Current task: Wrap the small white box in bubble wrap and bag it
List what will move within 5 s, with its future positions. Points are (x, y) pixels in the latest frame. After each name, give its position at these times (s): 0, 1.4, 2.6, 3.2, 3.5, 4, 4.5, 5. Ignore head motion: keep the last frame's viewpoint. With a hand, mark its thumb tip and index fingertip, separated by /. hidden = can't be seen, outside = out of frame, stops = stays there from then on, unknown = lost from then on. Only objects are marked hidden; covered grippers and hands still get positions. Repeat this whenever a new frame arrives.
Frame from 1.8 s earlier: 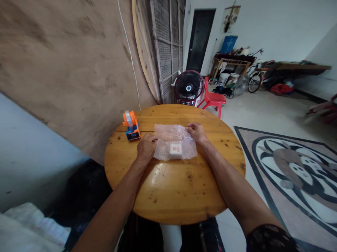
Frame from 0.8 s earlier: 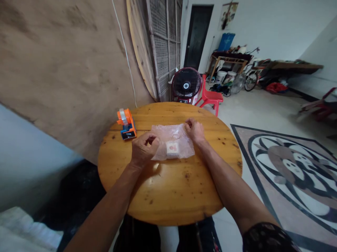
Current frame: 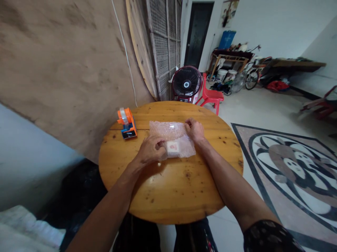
small white box: (173, 148) (173, 148) (173, 148) (173, 148) (173, 148) (173, 148) (172, 149) (194, 129)
bubble wrap sheet: (172, 140) (172, 153) (168, 155) (171, 154) stops
left hand: (161, 148)/(166, 144) (168, 139)/(173, 133) (174, 148)/(180, 142) (170, 139)/(173, 137) (174, 137)/(176, 137) (170, 130)/(177, 134) (169, 130)/(178, 134) (172, 132)/(183, 138)
right hand: (187, 125)/(185, 122) (187, 125)/(185, 123) (162, 138)/(163, 136) (182, 141)/(177, 136) (181, 141)/(178, 136) (181, 140)/(178, 137) (174, 155)/(168, 141) (196, 134)/(196, 127)

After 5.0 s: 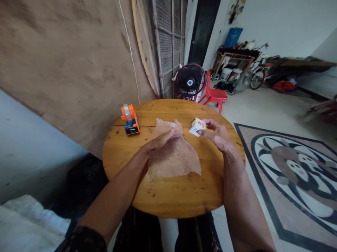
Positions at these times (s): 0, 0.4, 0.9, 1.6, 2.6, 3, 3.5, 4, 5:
small white box: (197, 127) (213, 133) stops
bubble wrap sheet: (173, 150) (172, 150) (170, 150) (170, 149) (176, 152) (177, 154) (175, 164) stops
left hand: (175, 129)/(185, 136) (178, 135)/(184, 140) (179, 147)/(184, 144) (171, 147)/(170, 137) (181, 151)/(174, 137) (180, 144)/(174, 143) (175, 149)/(175, 142) stops
right hand: (199, 132)/(199, 125) (214, 133)/(217, 123) (167, 144)/(163, 136) (181, 138)/(180, 132) (178, 141)/(175, 138) (182, 138)/(178, 135) (182, 140)/(181, 139) (183, 138)/(182, 140) (181, 140)/(183, 134)

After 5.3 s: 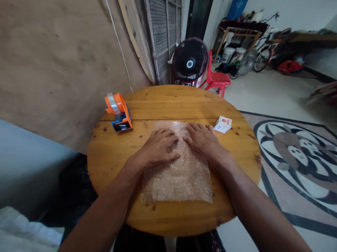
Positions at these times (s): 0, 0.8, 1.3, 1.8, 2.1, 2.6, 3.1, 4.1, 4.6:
bubble wrap sheet: (177, 162) (170, 153) (174, 155) (174, 149) (175, 149) (174, 147) (175, 147) (176, 149) (176, 152)
left hand: (178, 155)/(179, 142) (173, 146)/(175, 136) (178, 152)/(177, 129) (175, 144)/(175, 133) (174, 154)/(172, 146) (175, 152)/(181, 141) (174, 159)/(181, 138) (175, 162)/(182, 141) (174, 163)/(181, 140)
right hand: (186, 135)/(187, 129) (164, 168)/(162, 169) (177, 137)/(174, 140) (178, 136)/(176, 129) (179, 135)/(177, 128) (179, 135)/(176, 127) (185, 132)/(180, 124) (209, 133)/(202, 127) (221, 131)/(223, 116)

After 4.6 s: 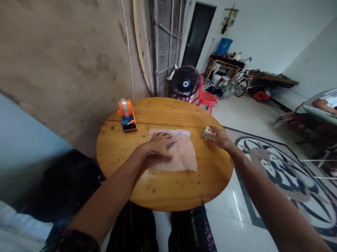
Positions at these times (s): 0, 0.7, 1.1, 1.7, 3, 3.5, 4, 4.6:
small white box: (208, 133) (177, 151) (173, 142) stops
bubble wrap sheet: (172, 150) (171, 151) (171, 149) (171, 147) (170, 148) (170, 149) (168, 147) (165, 143)
left hand: (171, 158)/(177, 142) (172, 156)/(176, 142) (171, 156)/(176, 130) (169, 153)/(174, 129) (168, 150)/(177, 130) (168, 150)/(178, 135) unknown
right hand: (206, 138)/(209, 127) (180, 158)/(175, 146) (176, 149)/(172, 139) (173, 148)/(169, 137) (175, 146)/(171, 134) (178, 146)/(175, 136) (174, 177)/(163, 146) (180, 150)/(173, 149)

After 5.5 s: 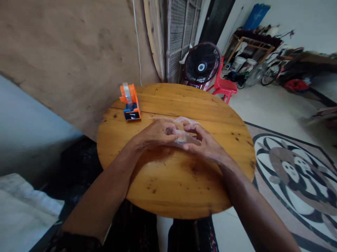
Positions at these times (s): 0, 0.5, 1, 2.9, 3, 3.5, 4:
bubble wrap sheet: (182, 134) (182, 134) (184, 136) (185, 139) stops
right hand: (183, 146)/(183, 131) (190, 133)/(190, 135) (189, 134)/(191, 137) (190, 143)/(192, 142) (191, 143)/(192, 142) (188, 140)/(189, 141) (190, 138)/(189, 134)

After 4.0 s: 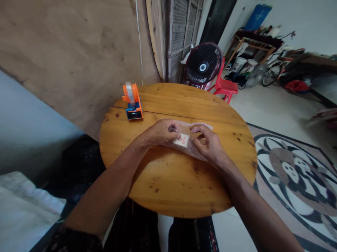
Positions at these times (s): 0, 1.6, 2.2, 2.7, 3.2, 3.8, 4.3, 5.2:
small white box: (182, 141) (181, 140) (180, 140) (182, 140) (182, 142) (187, 140) (188, 141) (188, 149)
left hand: (178, 136)/(177, 134) (172, 139)/(161, 141) (172, 136)/(167, 133) (177, 133)/(174, 128) (183, 132)/(179, 134) (183, 136)/(186, 138) (182, 139)/(185, 140) (181, 148)/(184, 145)
right hand: (193, 138)/(191, 134) (184, 142)/(185, 125) (184, 142)/(182, 125) (185, 142)/(180, 128) (187, 142)/(177, 133) (187, 142)/(181, 133) (188, 144)/(183, 134) (191, 135)/(183, 129)

